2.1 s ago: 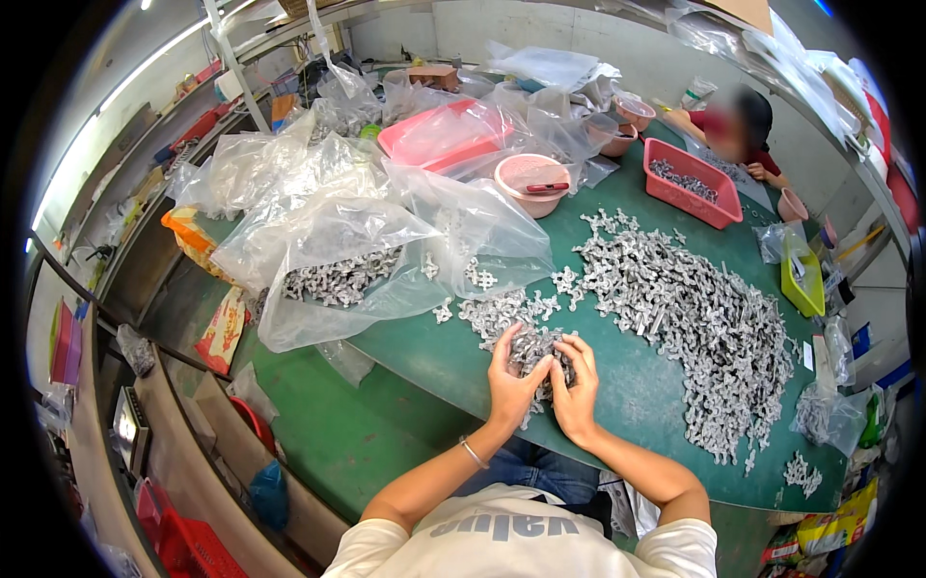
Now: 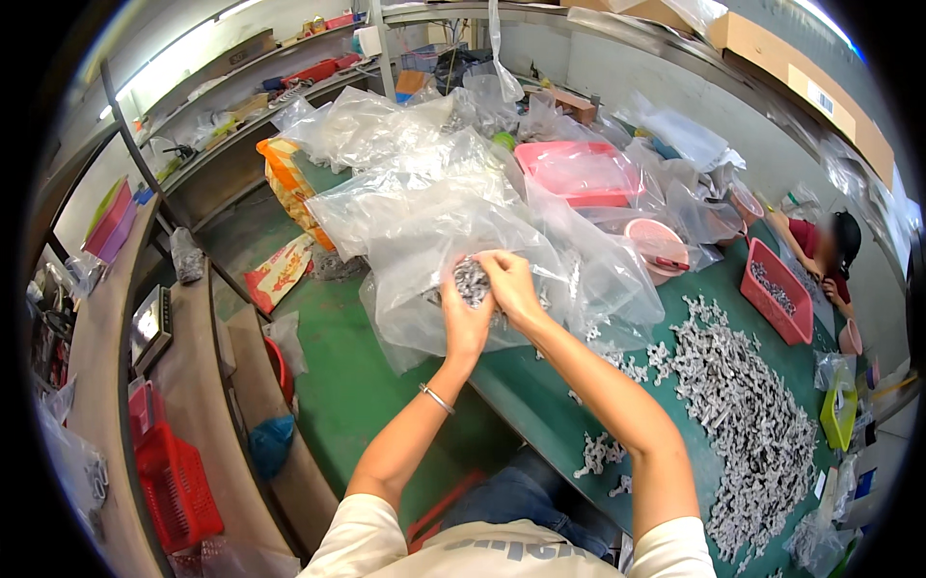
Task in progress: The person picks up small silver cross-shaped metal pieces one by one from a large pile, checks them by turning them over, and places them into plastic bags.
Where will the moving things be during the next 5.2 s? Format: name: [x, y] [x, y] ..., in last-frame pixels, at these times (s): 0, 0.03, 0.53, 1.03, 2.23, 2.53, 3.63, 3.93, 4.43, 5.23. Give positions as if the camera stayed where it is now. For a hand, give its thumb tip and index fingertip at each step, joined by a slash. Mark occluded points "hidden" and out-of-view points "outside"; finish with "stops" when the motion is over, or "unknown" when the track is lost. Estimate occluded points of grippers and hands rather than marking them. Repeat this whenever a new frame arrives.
small bunch of silver cross-shaped metal pieces: [598, 452] [598, 452] [598, 452] [598, 452] [598, 452] [598, 452] [593, 465] [577, 475] [573, 474] [563, 483]
small bunch of silver cross-shaped metal pieces: hidden hidden hidden hidden hidden hidden [648, 460] [635, 482] [626, 481] [639, 468]
handful of silver cross-shaped metal pieces: [618, 375] [618, 375] [618, 375] [618, 375] [587, 401] [589, 409] [600, 408] stops
left hand: [502, 288]/[476, 258] [497, 284]/[472, 258] [443, 267]/[421, 249] [509, 307]/[505, 282] [558, 379]/[562, 360] [581, 404]/[586, 379] [585, 494]/[602, 512] [586, 484]/[607, 495] [576, 478]/[598, 491] [553, 467]/[576, 494]
right hand: [488, 255]/[478, 260] [480, 253]/[471, 258] [518, 334]/[507, 312] [633, 457]/[655, 414] [599, 398]/[602, 376] [602, 404]/[597, 380] [597, 511]/[613, 471] [576, 530]/[596, 497] [588, 516]/[595, 494] [617, 493]/[627, 473]

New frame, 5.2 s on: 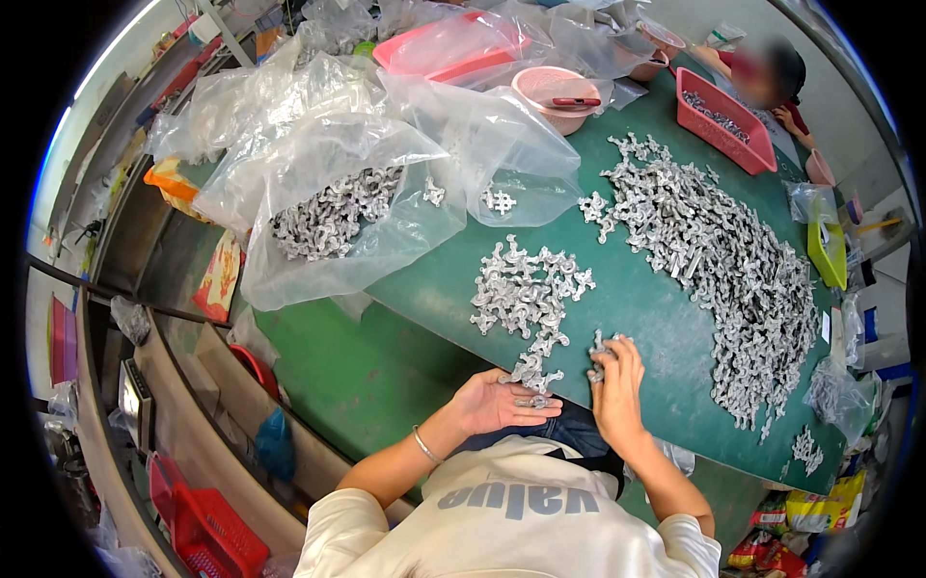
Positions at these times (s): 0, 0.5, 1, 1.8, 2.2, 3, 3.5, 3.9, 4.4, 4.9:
small bunch of silver cross-shaped metal pieces: [534, 381] [539, 388] [542, 393] [539, 398] [535, 419] hidden hidden hidden hidden hidden
small bunch of silver cross-shaped metal pieces: [600, 354] [611, 329] [611, 329] [611, 329] [611, 329] [613, 351] [589, 381] [555, 427] [395, 282] hidden
left hand: [512, 370]/[551, 391] [519, 379]/[552, 390] [540, 373]/[554, 401] [529, 367]/[557, 390] [542, 385]/[556, 398] [360, 223]/[333, 201] [572, 391]/[601, 411] [560, 400]/[569, 407] [384, 259]/[407, 247] [486, 363]/[501, 357]
right hand: [596, 380]/[598, 355] [560, 359]/[556, 342] [589, 336]/[580, 338] [554, 399]/[554, 383] [535, 436]/[536, 402] [596, 393]/[623, 320] [585, 407]/[582, 386] [556, 452]/[553, 438] [586, 401]/[587, 386] [526, 337]/[530, 258]

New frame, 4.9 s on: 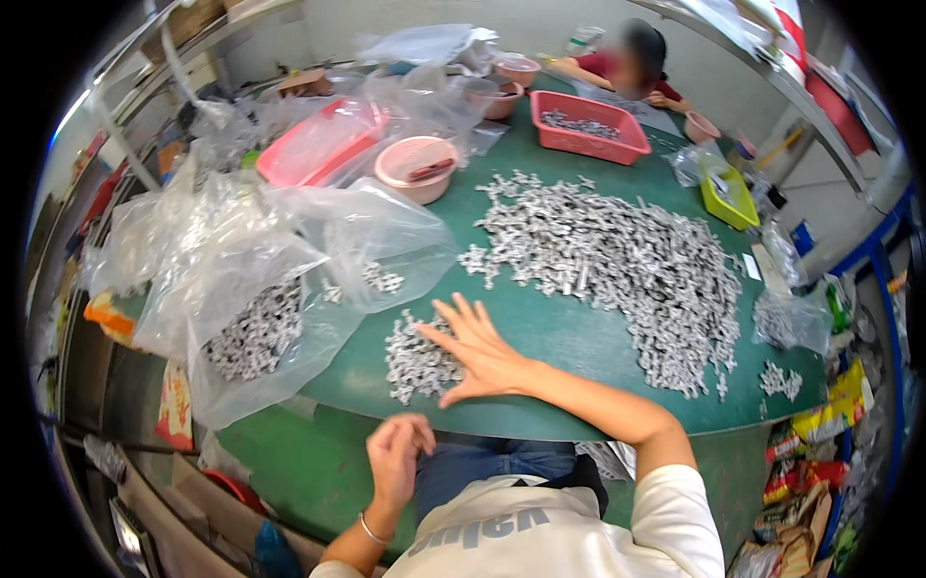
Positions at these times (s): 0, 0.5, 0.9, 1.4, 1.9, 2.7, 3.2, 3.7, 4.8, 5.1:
handful of silver cross-shaped metal pieces: [435, 355] [478, 378] [496, 433] [487, 462] [464, 484] [461, 409] [471, 441] [267, 339] hidden hidden
left hand: [409, 429]/[422, 421] [478, 436]/[511, 444] [483, 417]/[511, 413] [488, 442]/[501, 437] [454, 444]/[481, 451] [445, 359]/[486, 375] [457, 413]/[481, 408] [245, 336]/[252, 319] [245, 329]/[237, 323] [238, 333]/[232, 331]
right hand: [443, 397]/[421, 328] [481, 412]/[467, 370] [508, 460]/[485, 429] [504, 480]/[489, 467] [483, 498]/[467, 492] [487, 428]/[467, 418] [485, 432]/[478, 409] [467, 322]/[466, 319] [606, 130]/[602, 123] [591, 174]/[585, 171]

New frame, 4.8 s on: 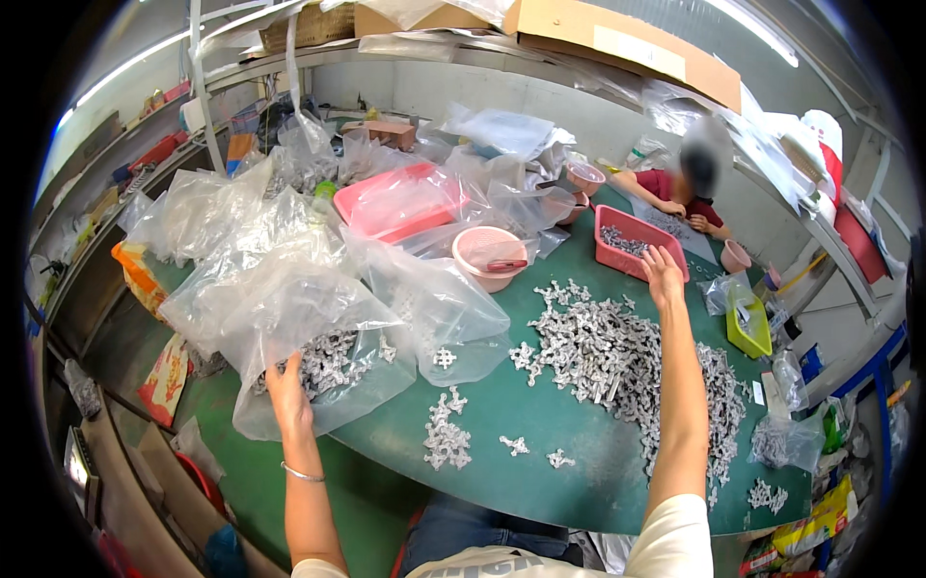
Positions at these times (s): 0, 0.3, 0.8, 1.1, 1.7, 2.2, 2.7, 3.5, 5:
small bunch of silver cross-shaped metal pieces: [446, 431] [446, 431] [446, 431] [446, 431] [446, 431] [446, 431] [457, 449] [466, 432] [357, 376]
silver cross-shaped metal piece: [514, 445] [514, 445] [514, 445] [514, 445] [514, 445] [514, 445] [531, 457] [533, 437] hidden
silver cross-shaped metal piece: [560, 460] [560, 460] [560, 460] [560, 460] [560, 460] [560, 460] [545, 455] [541, 443] hidden
left hand: [297, 353]/[286, 343] [289, 354]/[277, 348] [241, 366]/[252, 363] [229, 371]/[242, 365] [226, 369]/[248, 363] [244, 364]/[252, 362] [475, 429]/[466, 398] [491, 459]/[481, 423] [331, 356]/[334, 350]
right hand: [659, 256]/[656, 248] [638, 295]/[633, 291] [602, 294]/[600, 288] [592, 301]/[589, 296] [643, 232]/[640, 229] [539, 406]/[531, 390] [539, 469]/[536, 451] [543, 445]/[536, 435] [465, 452]/[456, 428]

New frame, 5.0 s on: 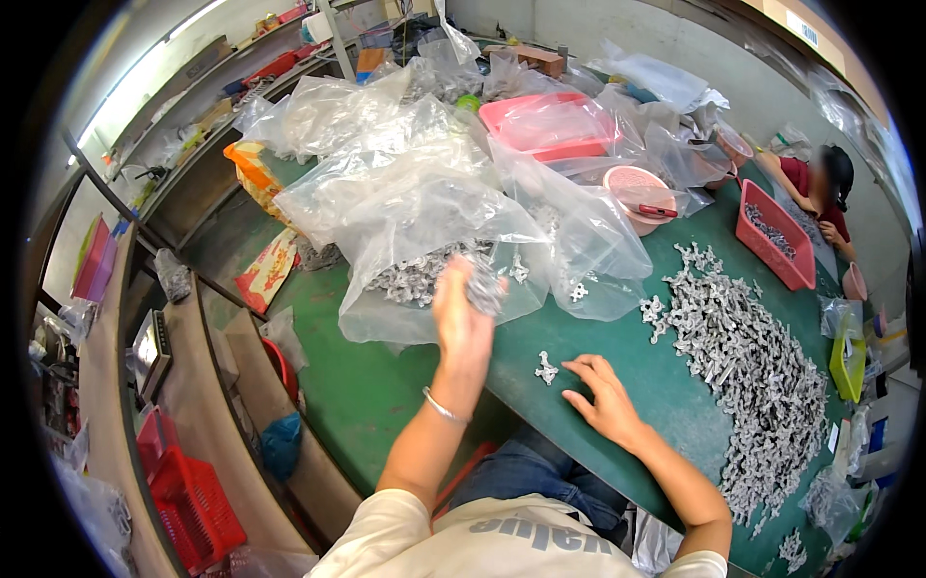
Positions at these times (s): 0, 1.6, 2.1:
left hand: [461, 262]/[464, 257] [656, 379]/[664, 345] [648, 216]/[649, 205]
right hand: [570, 394]/[570, 367] [669, 494]/[672, 469] [687, 490]/[687, 479]

